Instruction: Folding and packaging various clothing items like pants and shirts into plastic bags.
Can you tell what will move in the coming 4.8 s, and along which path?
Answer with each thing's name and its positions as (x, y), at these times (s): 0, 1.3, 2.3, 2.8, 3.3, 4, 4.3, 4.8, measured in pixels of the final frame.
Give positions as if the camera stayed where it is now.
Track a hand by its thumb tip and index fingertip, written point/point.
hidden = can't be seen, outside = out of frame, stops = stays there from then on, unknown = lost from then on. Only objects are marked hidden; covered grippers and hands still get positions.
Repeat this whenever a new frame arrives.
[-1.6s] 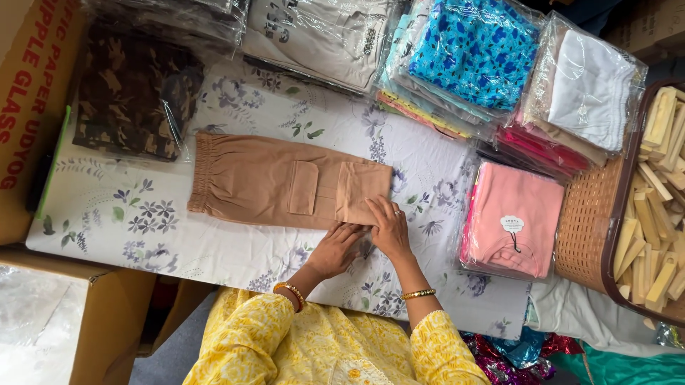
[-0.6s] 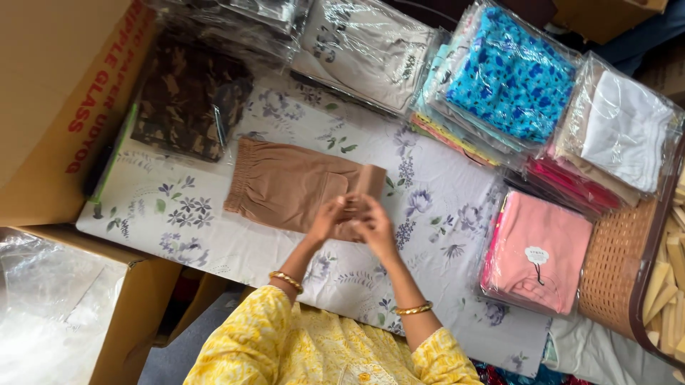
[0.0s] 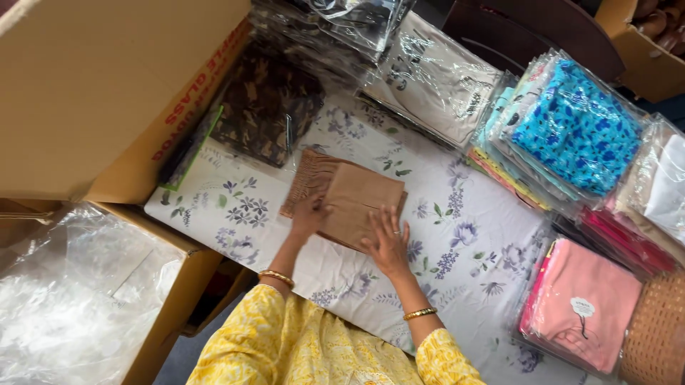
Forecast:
tan cargo pants: (348, 201) (337, 197) (402, 221) (410, 228) stops
left hand: (332, 210)/(328, 195) (303, 194)/(292, 174) (396, 235)/(407, 212) (406, 225)/(410, 200) (404, 226)/(408, 201) (377, 250)/(382, 225) (343, 264)/(348, 248) (181, 280)/(165, 261)
right hand: (361, 240)/(372, 211) (369, 214)/(369, 208) (399, 240)/(419, 221) (409, 223)/(426, 202) (407, 222)/(424, 199) (400, 268)/(421, 243) (399, 272)/(418, 248) (400, 278)/(412, 262)

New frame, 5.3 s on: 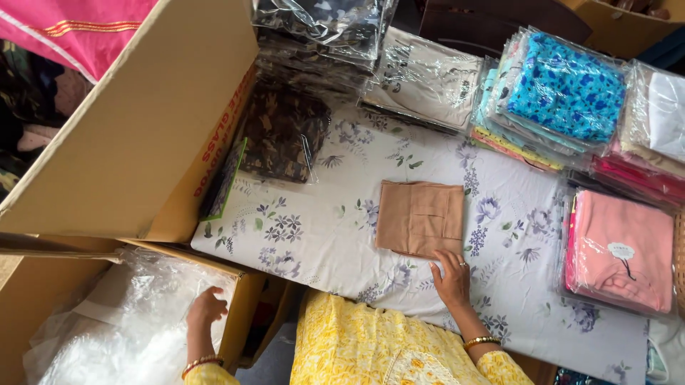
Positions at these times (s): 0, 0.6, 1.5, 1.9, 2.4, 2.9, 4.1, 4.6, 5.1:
clear plastic bag: hidden (359, 232) (355, 227) (384, 210) (348, 235) (336, 224) (349, 216) (364, 221) (369, 211)
clear plastic bag with white sticker: hidden hidden hidden hidden (328, 268) (310, 265) (328, 262) (330, 255) (328, 272)
left hand: (221, 307)/(222, 290) (374, 195)/(359, 180) (201, 287)/(181, 289) (217, 333)/(167, 348) (183, 296)/(139, 294) (383, 280)/(389, 247) (154, 382)/outside (142, 335)/(144, 340) (410, 260)/(407, 258)
right hand: (431, 264)/(435, 250) (391, 255)/(403, 230) (392, 244)/(402, 219) (414, 242)/(427, 224) (399, 253)/(399, 237) (396, 244)/(404, 222) (387, 246)/(395, 211) (394, 235)/(396, 221) (423, 232)/(432, 212)

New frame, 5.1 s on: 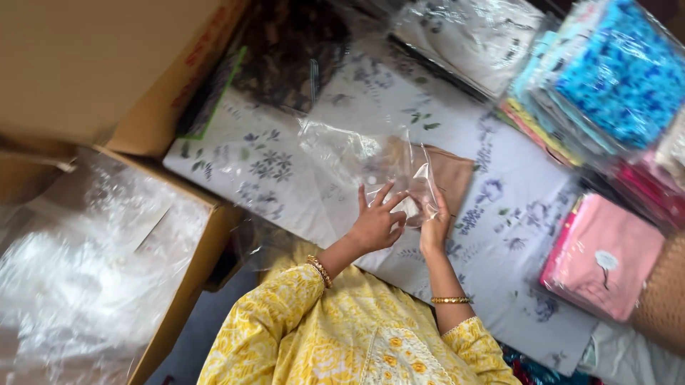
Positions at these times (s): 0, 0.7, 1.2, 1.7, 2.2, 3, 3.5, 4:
tan cargo pants: (430, 184) (430, 184) (430, 184) (430, 184) (430, 184) (436, 193) (422, 185) (474, 214)
clear plastic bag: (369, 166) (441, 158) (442, 157) (428, 156) (454, 157) (465, 183) (437, 148) (430, 143)
clear plastic bag with white sticker: (310, 219) (320, 210) (257, 176) (27, 222) (121, 226) hidden hidden hidden
left hand: (399, 227)/(396, 224) (371, 241)/(386, 197) (255, 187)/(271, 155) (33, 260)/(7, 243) (188, 213)/(166, 216) (401, 230)/(412, 210) (375, 206)/(380, 181) (381, 207)/(387, 182)
right hand: (421, 202)/(436, 182) (467, 216)/(472, 216) (468, 222)/(473, 223) (467, 211)/(473, 212) (484, 208)/(485, 204) (481, 245)/(501, 237) (450, 203)/(460, 202) (489, 234)/(495, 229)

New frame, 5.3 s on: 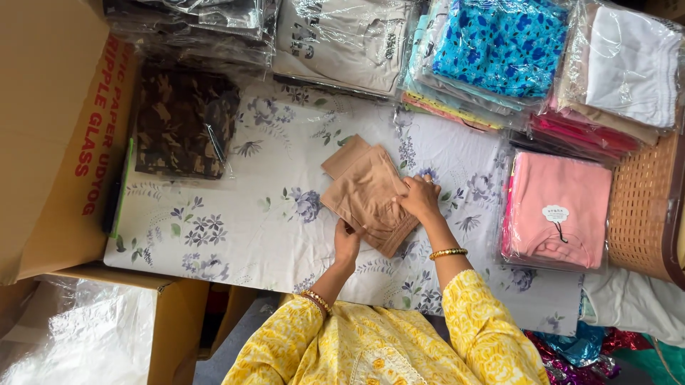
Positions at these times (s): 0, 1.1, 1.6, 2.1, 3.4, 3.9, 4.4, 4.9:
tan cargo pants: (370, 196) (349, 202) (361, 204) (359, 205) (357, 206) (355, 209) (356, 199) (405, 202)
clear plastic bag: (321, 166) (321, 166) (321, 166) (321, 166) (321, 166) (321, 166) (321, 166) (340, 179)
left hand: (365, 227)/(356, 221) (397, 232)/(381, 194) (335, 170)/(324, 145) (340, 150)/(325, 136) (330, 225)/(359, 205) (344, 225)/(366, 215) (359, 219)/(361, 207) (349, 252)/(356, 227)
right hand: (392, 199)/(403, 177) (378, 217)/(363, 210) (403, 222)/(404, 213) (402, 223)/(404, 213) (389, 225)/(387, 200) (383, 231)/(378, 211) (349, 232)/(371, 207) (412, 225)/(421, 203)

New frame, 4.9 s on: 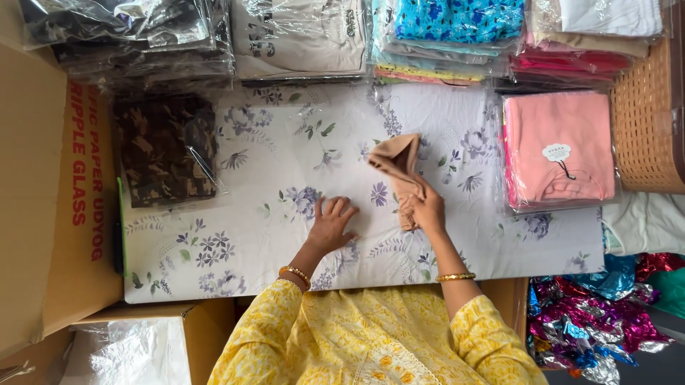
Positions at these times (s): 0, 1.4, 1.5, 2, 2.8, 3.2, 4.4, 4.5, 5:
tan cargo pants: (400, 176) (385, 225) (395, 214) (373, 195) (368, 173) (354, 181) (346, 162) (346, 152) (346, 148)
clear plastic bag: (326, 163) (331, 169) (327, 163) (311, 160) (322, 180) (314, 181) (330, 161) stops
left hand: (355, 237)/(357, 211) (355, 208)/(358, 201) (351, 207)/(363, 199) (356, 212)/(373, 194) (370, 237)/(394, 220) (362, 247)/(375, 227) (333, 252)/(333, 226) (337, 250)/(339, 224) (342, 187)/(345, 169)
right hand: (412, 196)/(416, 173) (404, 240)/(396, 215) (409, 230)/(407, 205) (383, 217)/(388, 192) (365, 209)/(375, 185) (348, 220)/(346, 195) (340, 183)/(329, 155) (326, 177)/(326, 148) (371, 242)/(363, 238)

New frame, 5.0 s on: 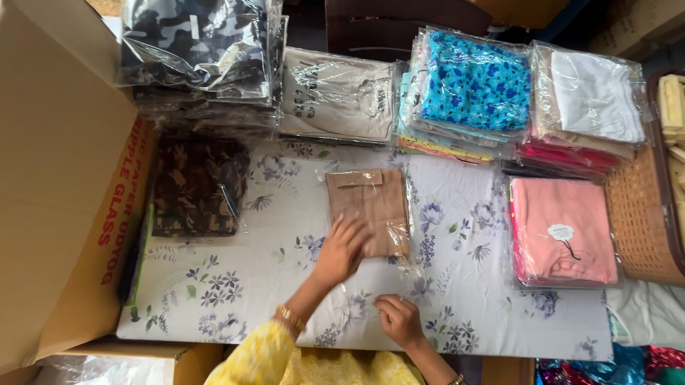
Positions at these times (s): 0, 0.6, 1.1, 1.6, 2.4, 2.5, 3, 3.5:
tan cargo pants: (368, 212) (365, 217) (363, 217) (363, 217) (363, 217) (363, 217) (363, 230) (402, 242)
clear plastic bag: (370, 227) (367, 226) (368, 226) (368, 228) (363, 224) (363, 221) (367, 231) (404, 245)
left hand: (365, 248)/(370, 231) (355, 223)/(366, 198) (335, 284)/(342, 276) (325, 273)/(329, 270) (335, 274)/(353, 254) (336, 270)/(354, 253) (367, 263)/(363, 237) (360, 269)/(363, 271)
right hand: (386, 306)/(378, 301) (414, 254)/(413, 239) (425, 263)/(415, 251) (410, 271)/(413, 267) (408, 254)/(415, 258) (410, 254)/(419, 248) (385, 261)/(385, 257) (432, 265)/(430, 264)

